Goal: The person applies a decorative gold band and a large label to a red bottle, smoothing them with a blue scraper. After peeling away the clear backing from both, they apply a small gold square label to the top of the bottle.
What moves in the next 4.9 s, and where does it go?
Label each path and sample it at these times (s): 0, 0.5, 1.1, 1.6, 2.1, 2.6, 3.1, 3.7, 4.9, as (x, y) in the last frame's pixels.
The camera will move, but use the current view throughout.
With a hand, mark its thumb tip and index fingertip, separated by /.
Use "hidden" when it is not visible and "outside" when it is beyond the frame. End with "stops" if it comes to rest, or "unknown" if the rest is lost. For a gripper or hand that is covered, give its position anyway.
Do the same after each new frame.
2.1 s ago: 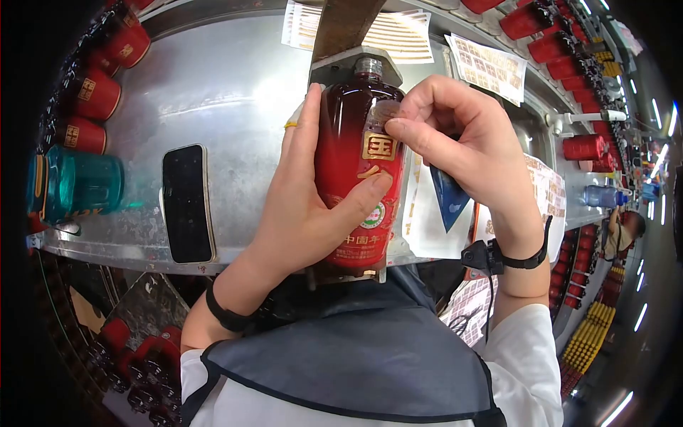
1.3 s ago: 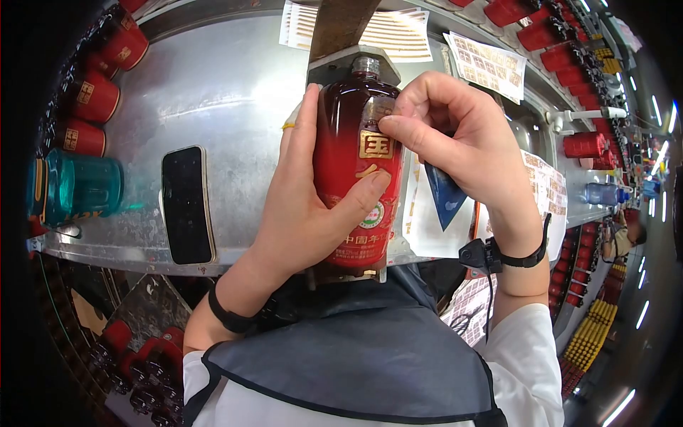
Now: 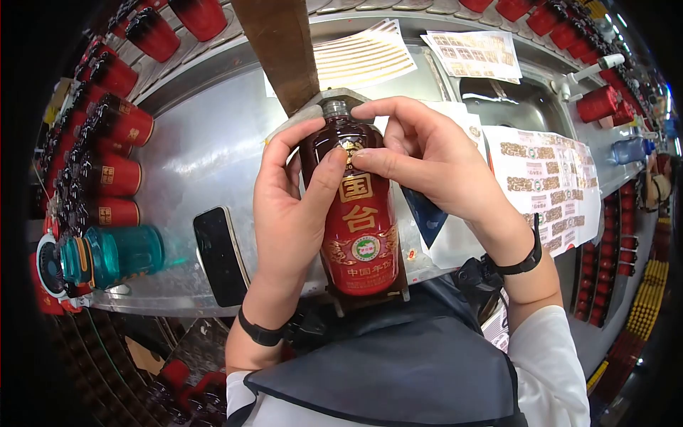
blue scraper: (426, 216) (427, 211) (428, 238) (434, 257) (450, 193) (378, 151) (377, 100) (343, 207) (366, 201)
left hand: (341, 153)/(323, 122) (326, 155)/(319, 120) (348, 196)/(300, 135) (343, 211)/(295, 145) (359, 239)/(298, 153) (359, 219)/(302, 147) (360, 222)/(302, 150) (366, 277)/(305, 200) (368, 278)/(310, 202)
right hand: (357, 161)/(357, 123) (363, 153)/(362, 120) (371, 185)/(370, 132) (370, 213)/(381, 143) (423, 131)/(393, 138) (382, 166)/(372, 128) (382, 124)/(374, 96) (386, 222)/(363, 214) (408, 220)/(370, 192)

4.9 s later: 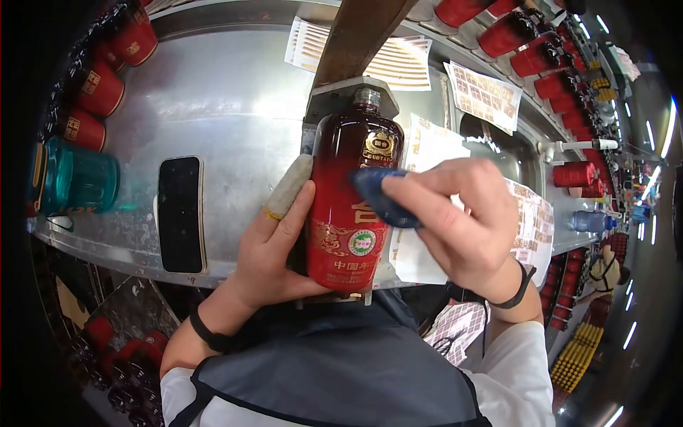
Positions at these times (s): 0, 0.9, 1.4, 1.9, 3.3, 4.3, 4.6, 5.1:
blue scraper: (384, 195) (372, 206) (340, 306) (412, 153) hidden (446, 103) stops
right hand: (415, 225)/(398, 187) (400, 235)/(378, 214) (377, 291)/(352, 291) (417, 174)/(418, 157) (390, 280)/(369, 270) (422, 83)/(431, 86) (423, 87)/(435, 81) (424, 79)/(432, 66)

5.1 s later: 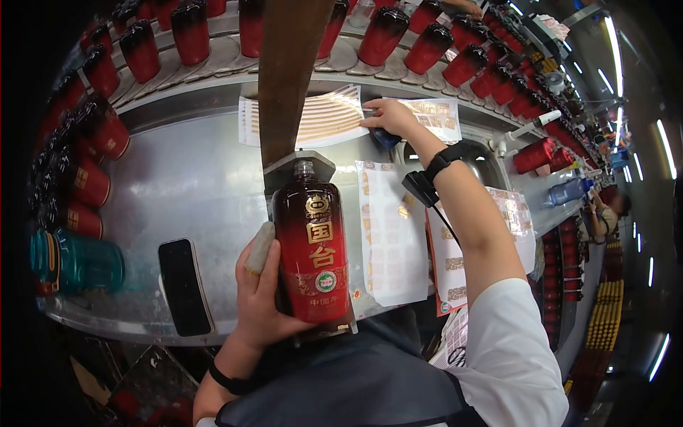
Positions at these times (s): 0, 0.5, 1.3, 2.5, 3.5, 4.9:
blue scraper: (385, 138) (389, 128) (438, 144) hidden (381, 364) (384, 335)
thin gold band strip: (320, 137) (323, 135) (378, 129) (329, 318) (328, 342) (324, 320)
left hand: (326, 310)/(275, 239) (325, 311)/(274, 239) (324, 315)/(274, 242) (345, 328)/(343, 326) (320, 344)/(311, 333) (304, 322)/(296, 319)
right hand: (361, 124)/(366, 108) (360, 122)/(362, 111) (408, 124)/(410, 117) (365, 362)/(353, 351) (336, 340)/(343, 335) (340, 310)/(352, 311)

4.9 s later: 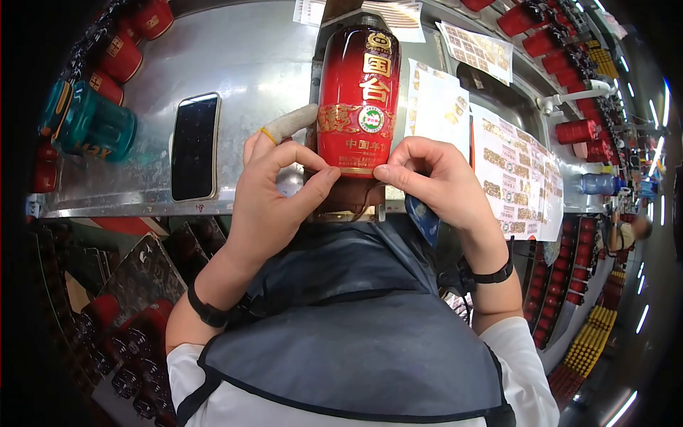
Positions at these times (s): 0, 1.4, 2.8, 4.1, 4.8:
blue scraper: (423, 217) (418, 213) (415, 204) stops
left hand: (330, 177)/(321, 172) (322, 173)/(313, 175) (342, 178)/(307, 107) (346, 216)/(369, 205) (315, 210)/(323, 180)

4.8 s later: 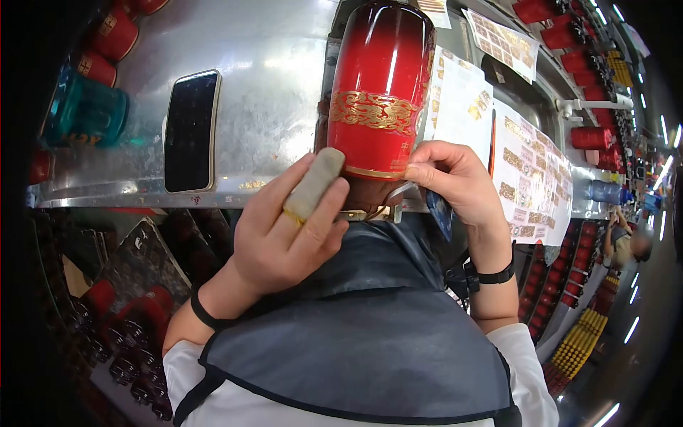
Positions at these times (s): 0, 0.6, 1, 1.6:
blue scraper: (440, 211) (439, 216) (447, 227) (451, 225)
left hand: (327, 212)/(338, 181) (330, 212)/(350, 184) (373, 171)/(374, 84) (365, 177)/(340, 84)
right hand: (403, 169)/(403, 172) (402, 173)/(402, 177) (412, 183)/(418, 189) (415, 179)/(419, 182)

